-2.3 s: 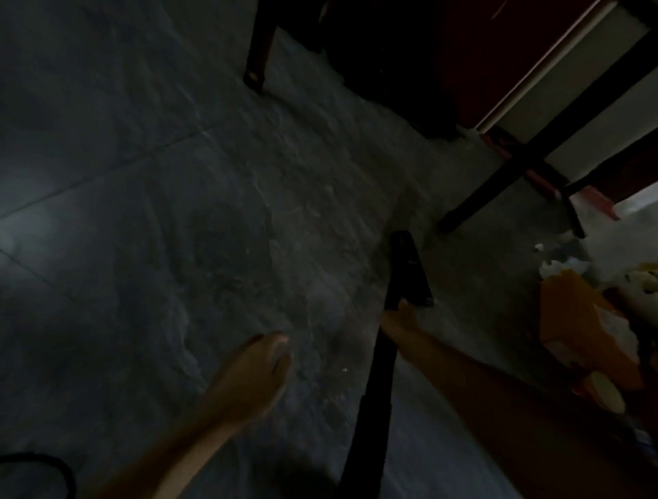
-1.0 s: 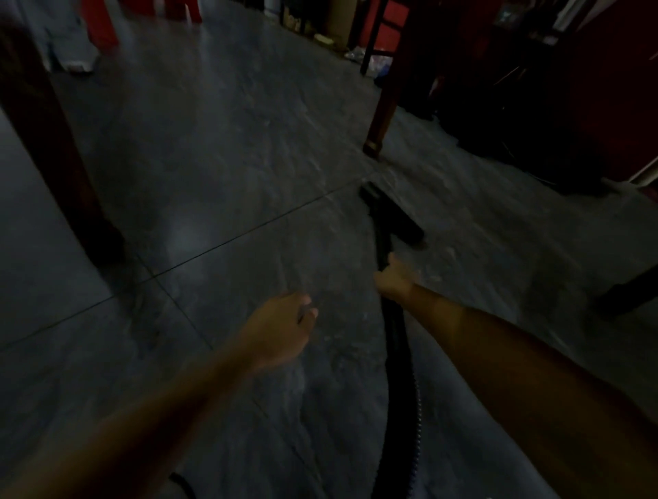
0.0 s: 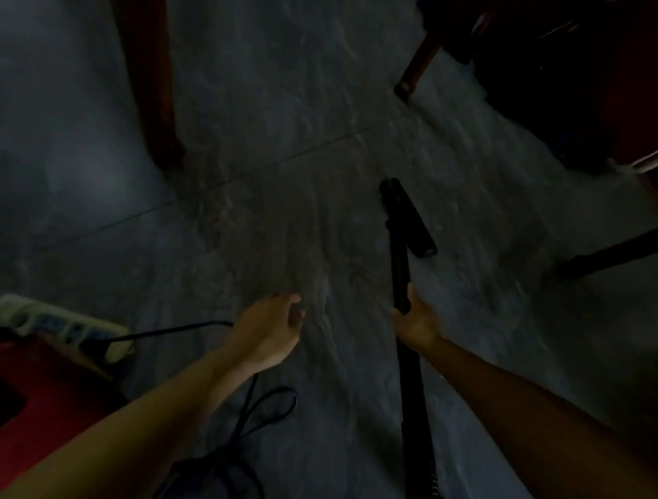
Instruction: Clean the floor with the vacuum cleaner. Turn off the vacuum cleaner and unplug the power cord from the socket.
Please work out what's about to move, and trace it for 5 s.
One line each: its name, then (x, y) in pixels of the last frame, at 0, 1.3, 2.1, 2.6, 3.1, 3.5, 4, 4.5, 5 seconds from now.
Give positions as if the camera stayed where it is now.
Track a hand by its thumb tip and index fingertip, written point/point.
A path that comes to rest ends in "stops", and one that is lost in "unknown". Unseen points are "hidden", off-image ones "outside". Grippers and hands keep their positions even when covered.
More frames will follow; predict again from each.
black vacuum wand with floor nozzle and hose: (400, 273) (275, 329) (226, 343) (253, 342) (260, 333) (234, 354) (236, 367) (210, 377) (317, 310)
red and black vacuum cleaner body: (46, 406) outside outside outside outside outside outside outside outside
left hand: (302, 305)/(300, 291) outside outside outside outside outside outside outside unknown
right hand: (386, 303)/(408, 283) (223, 445)/(286, 385) (189, 480)/(234, 420) (214, 475)/(247, 424) (208, 470)/(265, 402) outside/(241, 434) outside/(235, 456) outside/(209, 482) (262, 402)/(307, 367)

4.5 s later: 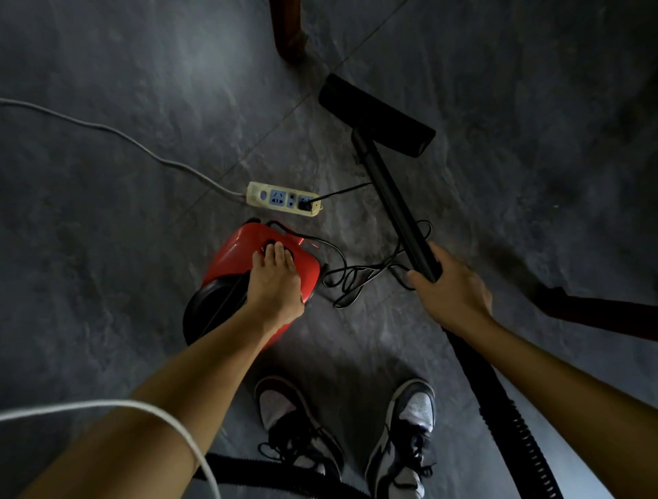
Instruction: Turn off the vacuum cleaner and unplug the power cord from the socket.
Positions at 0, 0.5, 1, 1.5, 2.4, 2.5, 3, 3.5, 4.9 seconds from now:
black vacuum wand with floor nozzle and hose: (396, 208) (466, 156) (499, 245) (444, 291) (463, 247) stops
red and black vacuum cleaner body: (243, 276) (247, 284) (247, 284) (247, 284) (247, 284) (247, 284) (244, 285) (234, 293) (228, 303)
left hand: (301, 290)/(286, 244) (261, 361)/(264, 316) (304, 409)/(305, 369) (309, 434)/(309, 394) (332, 328)/(317, 300) (310, 307)/(293, 282) (239, 285)/(218, 269) (254, 266)/(239, 262) (296, 222)/(283, 193)
right hand: (410, 268)/(418, 248) (460, 198)/(472, 186) (482, 291)/(492, 285) (427, 336)/(441, 329) (410, 308)/(400, 303) (399, 288)/(395, 292) (342, 263)/(343, 261) (308, 215)/(304, 201) (315, 182)/(319, 184)

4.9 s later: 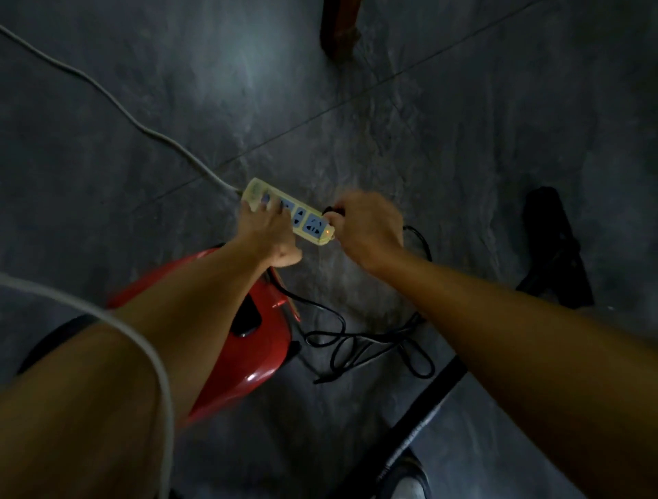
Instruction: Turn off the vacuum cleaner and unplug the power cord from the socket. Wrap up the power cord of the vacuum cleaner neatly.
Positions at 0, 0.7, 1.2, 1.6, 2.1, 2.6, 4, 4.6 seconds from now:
black power cord with plug: (375, 340) (401, 397) (392, 422) (369, 427) outside outside outside outside
left hand: (290, 251)/(283, 209) (376, 422)/(372, 340) outside/(436, 456) outside unknown
right hand: (329, 206)/(333, 211) (522, 315)/(465, 328) unknown

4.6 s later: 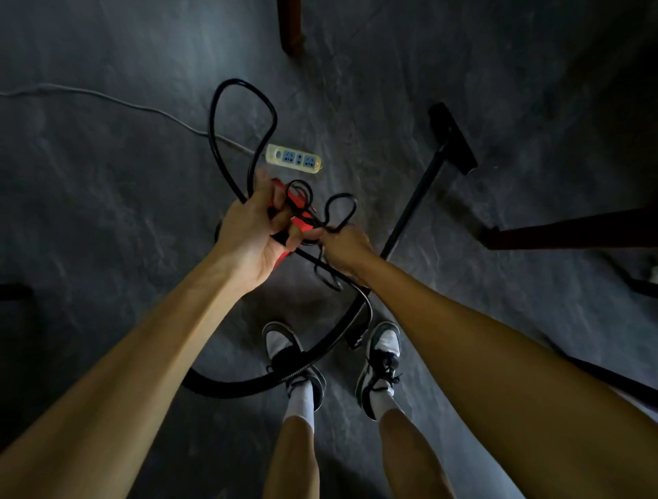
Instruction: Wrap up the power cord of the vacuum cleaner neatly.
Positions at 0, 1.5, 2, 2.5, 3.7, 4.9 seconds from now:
black power cord with plug: (288, 235) (311, 235) (343, 209) (359, 206) (305, 300) (266, 288)
right hand: (310, 223)/(318, 236) (336, 217)/(341, 241) (348, 189)/(349, 209) (375, 144)/(351, 181) (358, 249)/(360, 264) (332, 275)/(329, 282)

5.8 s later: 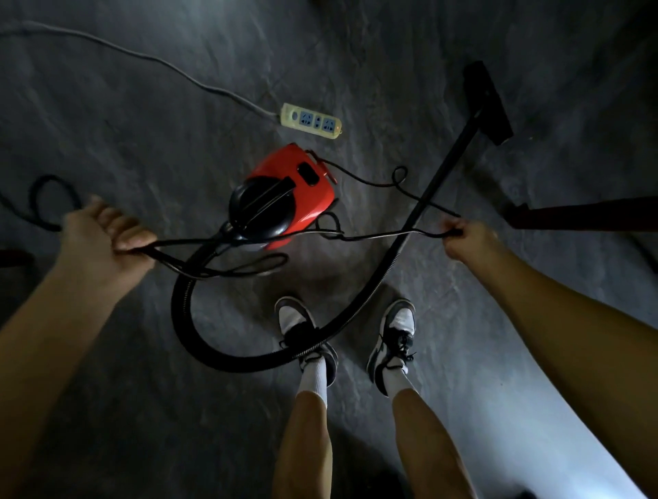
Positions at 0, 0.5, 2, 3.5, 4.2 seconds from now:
black power cord with plug: (303, 271) (318, 276) (328, 248) (324, 250) (294, 248)

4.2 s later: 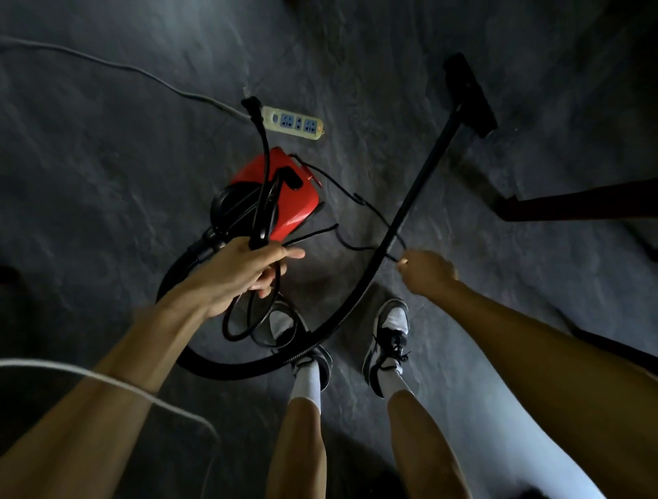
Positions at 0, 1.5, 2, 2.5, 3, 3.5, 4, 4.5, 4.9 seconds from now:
black power cord with plug: (269, 252) (383, 185) hidden hidden hidden hidden hidden hidden hidden
left hand: (289, 245)/(306, 257) (402, 184)/(398, 244) unknown
right hand: (398, 268)/(399, 269) (521, 176)/(516, 137) unknown

